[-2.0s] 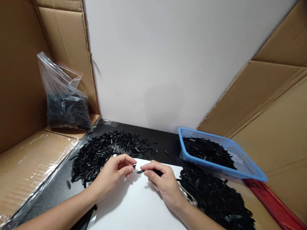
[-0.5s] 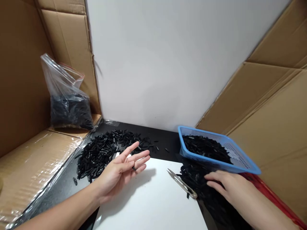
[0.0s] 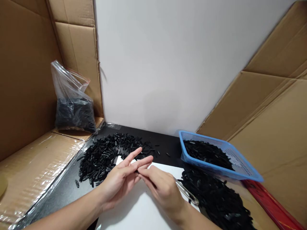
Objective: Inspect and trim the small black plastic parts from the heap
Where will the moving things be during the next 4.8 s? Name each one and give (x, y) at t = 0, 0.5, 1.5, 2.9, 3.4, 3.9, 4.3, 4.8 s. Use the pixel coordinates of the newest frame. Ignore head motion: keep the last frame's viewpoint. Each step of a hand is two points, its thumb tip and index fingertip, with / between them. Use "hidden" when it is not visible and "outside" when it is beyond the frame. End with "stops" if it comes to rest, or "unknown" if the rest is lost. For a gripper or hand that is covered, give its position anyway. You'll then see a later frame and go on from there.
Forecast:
small black plastic part: (137, 171) (142, 169) hidden (145, 174) (147, 173) (148, 170) (147, 169) hidden
left hand: (139, 163)/(140, 149) (142, 162)/(144, 158) (123, 169)/(126, 170) (134, 164)/(136, 164) (117, 156)/(119, 159) (137, 155)/(132, 160) (146, 167)/(144, 167) (148, 168)/(144, 167)
right hand: (143, 174)/(134, 173) (145, 167)/(146, 174) unknown

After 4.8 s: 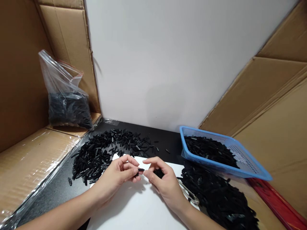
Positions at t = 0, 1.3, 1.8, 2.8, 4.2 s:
left hand: (142, 167)/(138, 166) (143, 172)/(142, 167) (141, 172)/(141, 161) (141, 171)/(141, 162) (141, 166)/(144, 163)
right hand: (143, 170)/(144, 166) (155, 158)/(155, 169) (144, 171)/(140, 167) (146, 166)/(147, 169) (148, 162)/(150, 171)

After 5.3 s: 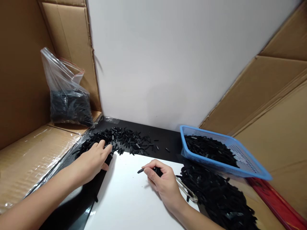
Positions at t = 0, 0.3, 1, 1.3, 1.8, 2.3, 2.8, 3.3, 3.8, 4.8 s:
left hand: (103, 162)/(109, 157) (107, 164)/(110, 162) (142, 166)/(142, 166) (142, 165)/(138, 165) (142, 166)/(141, 165) (142, 162)/(140, 165) (143, 164)/(139, 165) (143, 167)/(142, 171) (142, 166)/(144, 166) (142, 163)/(139, 168)
right hand: (144, 167)/(144, 171) (144, 168)/(144, 171) (154, 155)/(155, 166) (144, 166)/(143, 165) (145, 164)/(144, 169) (144, 165)/(144, 169) (154, 154)/(154, 170) (143, 168)/(139, 167) (145, 163)/(144, 167) (155, 153)/(147, 167)

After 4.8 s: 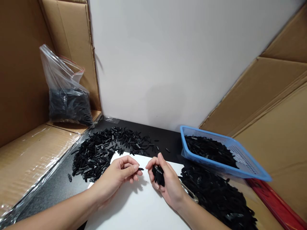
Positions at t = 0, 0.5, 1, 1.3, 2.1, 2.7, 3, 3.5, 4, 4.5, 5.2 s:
handful of black plastic parts: (159, 175) (157, 175) (159, 173) (158, 175) (160, 178) (160, 175) (158, 175) (159, 176) (154, 181) stops
small black plastic part: (141, 169) (141, 169) (141, 168) (142, 169) (140, 176) (143, 171) (142, 170) (143, 168) hidden hidden hidden
left hand: (143, 164)/(140, 169) (143, 165)/(140, 170) (142, 162)/(138, 169) (139, 170)/(140, 173) (134, 159)/(130, 167) (144, 166)/(141, 178) (144, 173)/(137, 179) (136, 170)/(139, 165) (143, 169)/(138, 175) (145, 176)/(136, 177) (131, 169)/(137, 160)
right hand: (155, 153)/(148, 168) (143, 169)/(142, 170) (145, 168)/(143, 169) (143, 170)/(141, 172) (144, 172)/(141, 175) (145, 168)/(142, 169) (144, 168)/(141, 168) (146, 164)/(145, 167) (146, 161)/(142, 169) (152, 156)/(142, 170) (144, 162)/(150, 174)

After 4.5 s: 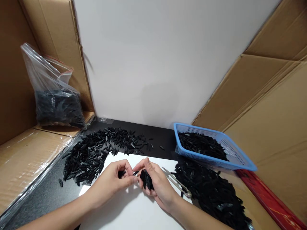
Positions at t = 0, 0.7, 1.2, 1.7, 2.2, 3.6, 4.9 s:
small black plastic part: (135, 172) (137, 172) (189, 126) hidden hidden hidden hidden
left hand: (139, 177)/(130, 179) (123, 171)/(129, 161) (128, 154)/(131, 158) (127, 158)/(130, 157) (133, 170)/(135, 151) (133, 169)/(133, 163) (134, 165)/(133, 166)
right hand: (145, 156)/(136, 171) (137, 162)/(143, 174) (189, 120)/(190, 129) (199, 124)/(191, 126) (129, 168)/(125, 169) (139, 165)/(136, 166) (142, 160)/(142, 167)

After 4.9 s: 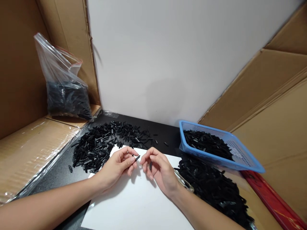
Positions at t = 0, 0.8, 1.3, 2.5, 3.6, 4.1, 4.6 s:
handful of black plastic parts: hidden hidden hidden hidden (115, 154) (123, 161) (117, 161)
left hand: (139, 156)/(137, 157) (140, 159)/(140, 154) (137, 166)/(140, 153) (130, 164)/(129, 156) (123, 141)/(125, 145) (140, 159)/(136, 157) (130, 144)/(127, 158)
right hand: (147, 152)/(146, 158) (147, 150)/(145, 158) (141, 156)/(141, 161) (140, 158)/(139, 161) (144, 154)/(141, 158) (151, 146)/(150, 159) (142, 165)/(138, 168)

